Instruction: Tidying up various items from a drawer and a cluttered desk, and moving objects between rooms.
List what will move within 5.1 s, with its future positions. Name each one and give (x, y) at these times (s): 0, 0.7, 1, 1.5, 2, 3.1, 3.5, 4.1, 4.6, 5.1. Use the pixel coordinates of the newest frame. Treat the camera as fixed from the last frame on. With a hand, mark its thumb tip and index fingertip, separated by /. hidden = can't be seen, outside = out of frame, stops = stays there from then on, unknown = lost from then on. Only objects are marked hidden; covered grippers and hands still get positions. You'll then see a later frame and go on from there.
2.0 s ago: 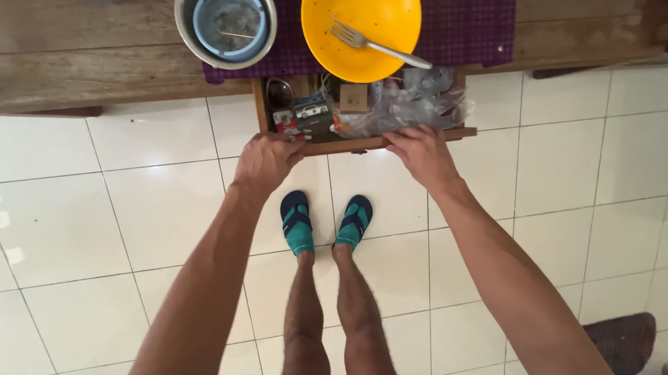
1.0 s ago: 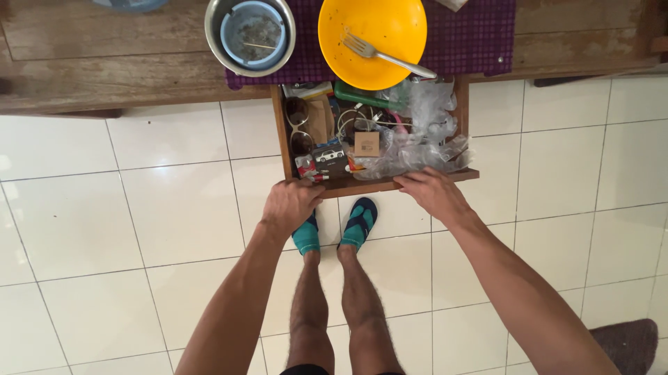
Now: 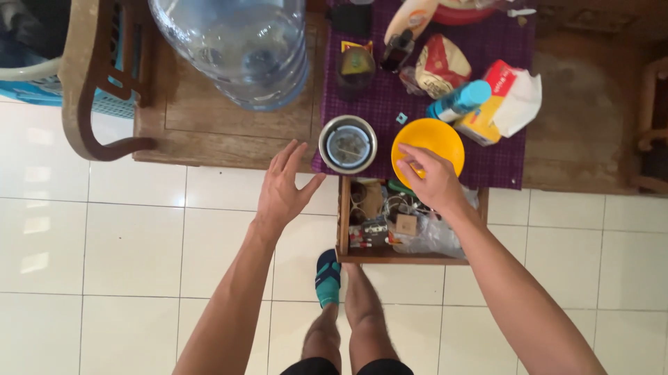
dark translucent cup: (355, 71) (357, 70) (377, 77) (406, 89) stops
yellow AMH sachet: (357, 54) (357, 54) (357, 54) (363, 54) (359, 67) (382, 238) (389, 234) (390, 218) (390, 222) (379, 233)
left hand: (322, 176)/(303, 144) (326, 105)/(316, 76) (328, 85)/(331, 58) (354, 68)/(356, 40) (341, 60)/(347, 50) (371, 251)/(374, 240) (373, 235)/(371, 232) (379, 226)/(377, 215) (379, 229)/(379, 219) (353, 244)/(353, 224)
right hand: (400, 163)/(401, 146) (345, 79)/(373, 25) (363, 80)/(392, 32) (387, 90)/(426, 52) (396, 103)/(437, 64) (392, 242)/(398, 220) (399, 239)/(398, 230) (395, 237)/(405, 236) (395, 234)/(402, 229) (387, 238)/(390, 230)

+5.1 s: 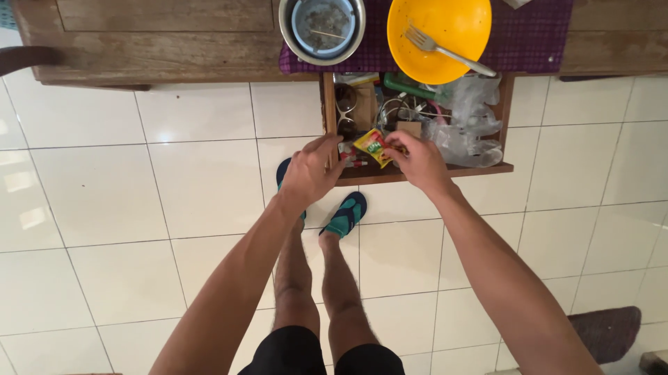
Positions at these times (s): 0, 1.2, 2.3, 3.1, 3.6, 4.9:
black pouch: outside outside outside outside outside (424, 136)
left hand: (341, 162)/(339, 136) outside outside outside outside (397, 144)/(406, 116)
right hand: (385, 150)/(388, 140) outside outside outside outside (460, 140)/(485, 110)

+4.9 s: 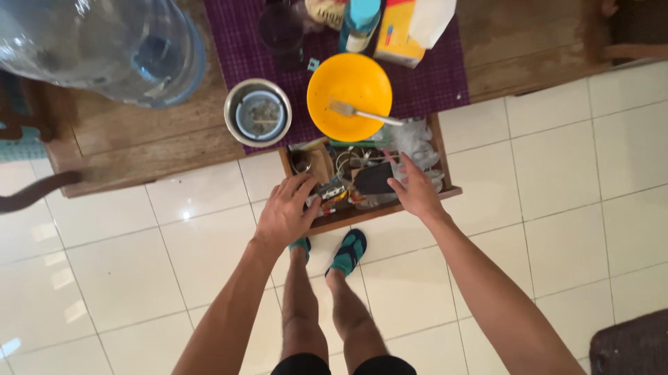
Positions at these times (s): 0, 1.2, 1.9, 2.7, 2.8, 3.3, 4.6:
black pouch: (374, 179) (384, 165) stops
red and yellow tissue pack: (413, 28) (413, 28) (414, 10) outside outside outside outside
left hand: (316, 200)/(316, 179) outside outside outside outside outside outside
right hand: (389, 181)/(404, 153) outside outside outside outside outside outside

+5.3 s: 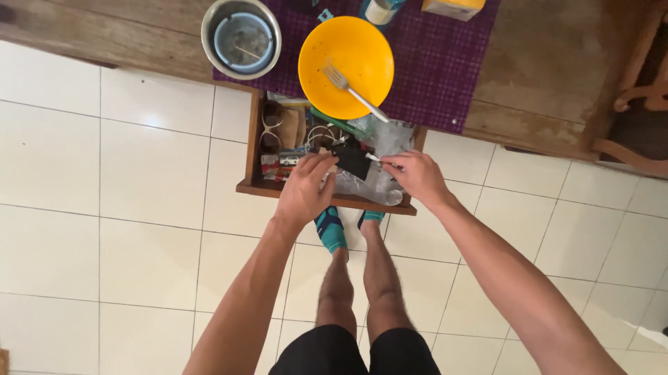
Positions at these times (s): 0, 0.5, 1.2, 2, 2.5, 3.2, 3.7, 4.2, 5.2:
red and yellow tissue pack: (455, 7) (455, 7) (455, 7) outside outside outside stops
left hand: (332, 176)/(336, 159) (328, 185)/(331, 165) (437, 80)/(443, 51) outside outside outside outside outside outside
right hand: (385, 167)/(383, 159) (393, 163)/(389, 151) (471, 94)/(475, 69) outside outside outside outside outside outside

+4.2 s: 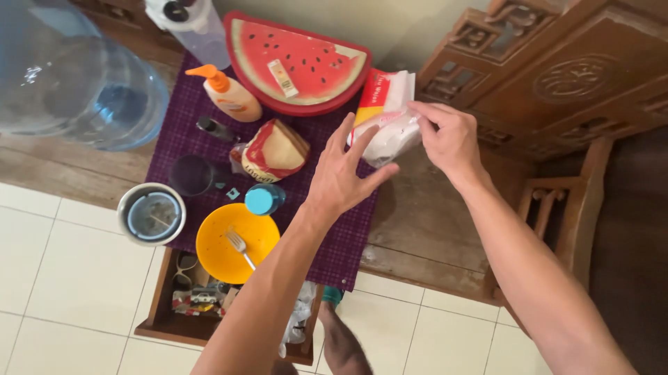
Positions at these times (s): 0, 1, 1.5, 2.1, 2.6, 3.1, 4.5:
white bag of cotton pads: (388, 135) (381, 107) (384, 104) (403, 101) stops
small cream box: (282, 78) (282, 78) (282, 78) (279, 78) (334, 126) (334, 117) (330, 124)
left hand: (391, 168)/(374, 124) (383, 140)/(382, 111) (358, 118)/(351, 93) (227, 138)/(214, 112) (282, 147)/(284, 130) (315, 154)/(307, 116) (179, 233)/(180, 218)
right hand: (422, 115)/(413, 101) (390, 123)/(397, 91) (379, 115)/(382, 90) (274, 97)/(286, 84) (338, 135)/(337, 115) (336, 121)/(337, 109) (240, 230)/(229, 182)

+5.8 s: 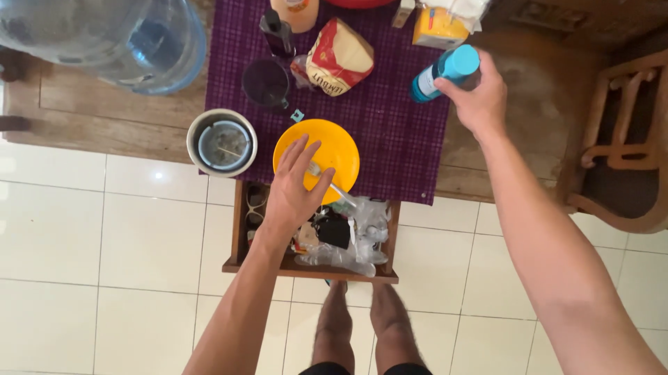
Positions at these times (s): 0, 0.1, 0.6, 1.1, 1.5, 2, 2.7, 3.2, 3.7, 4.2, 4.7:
wooden drawer: (313, 231) (313, 231) (313, 231) (313, 231) (316, 234) (313, 234) (313, 209) (317, 198) hidden hidden hidden
left hand: (331, 173)/(317, 143) (329, 181)/(315, 153) (338, 260)/(331, 241) (318, 305)/(316, 287) (293, 298)/(294, 277) (249, 285)/(259, 271) (260, 261)/(262, 238) (267, 234)/(263, 205) (258, 243)/(248, 213) (128, 298)/(48, 231) outside
right hand: (435, 87)/(461, 55) (434, 90)/(461, 55) (383, 241)/(388, 231) (369, 278)/(365, 270) (372, 274)/(375, 271) (364, 292)/(354, 282) (355, 261)/(356, 245) (355, 244)/(357, 216) (354, 247)/(357, 216) (375, 335)/(401, 276) (480, 373)/(558, 234)

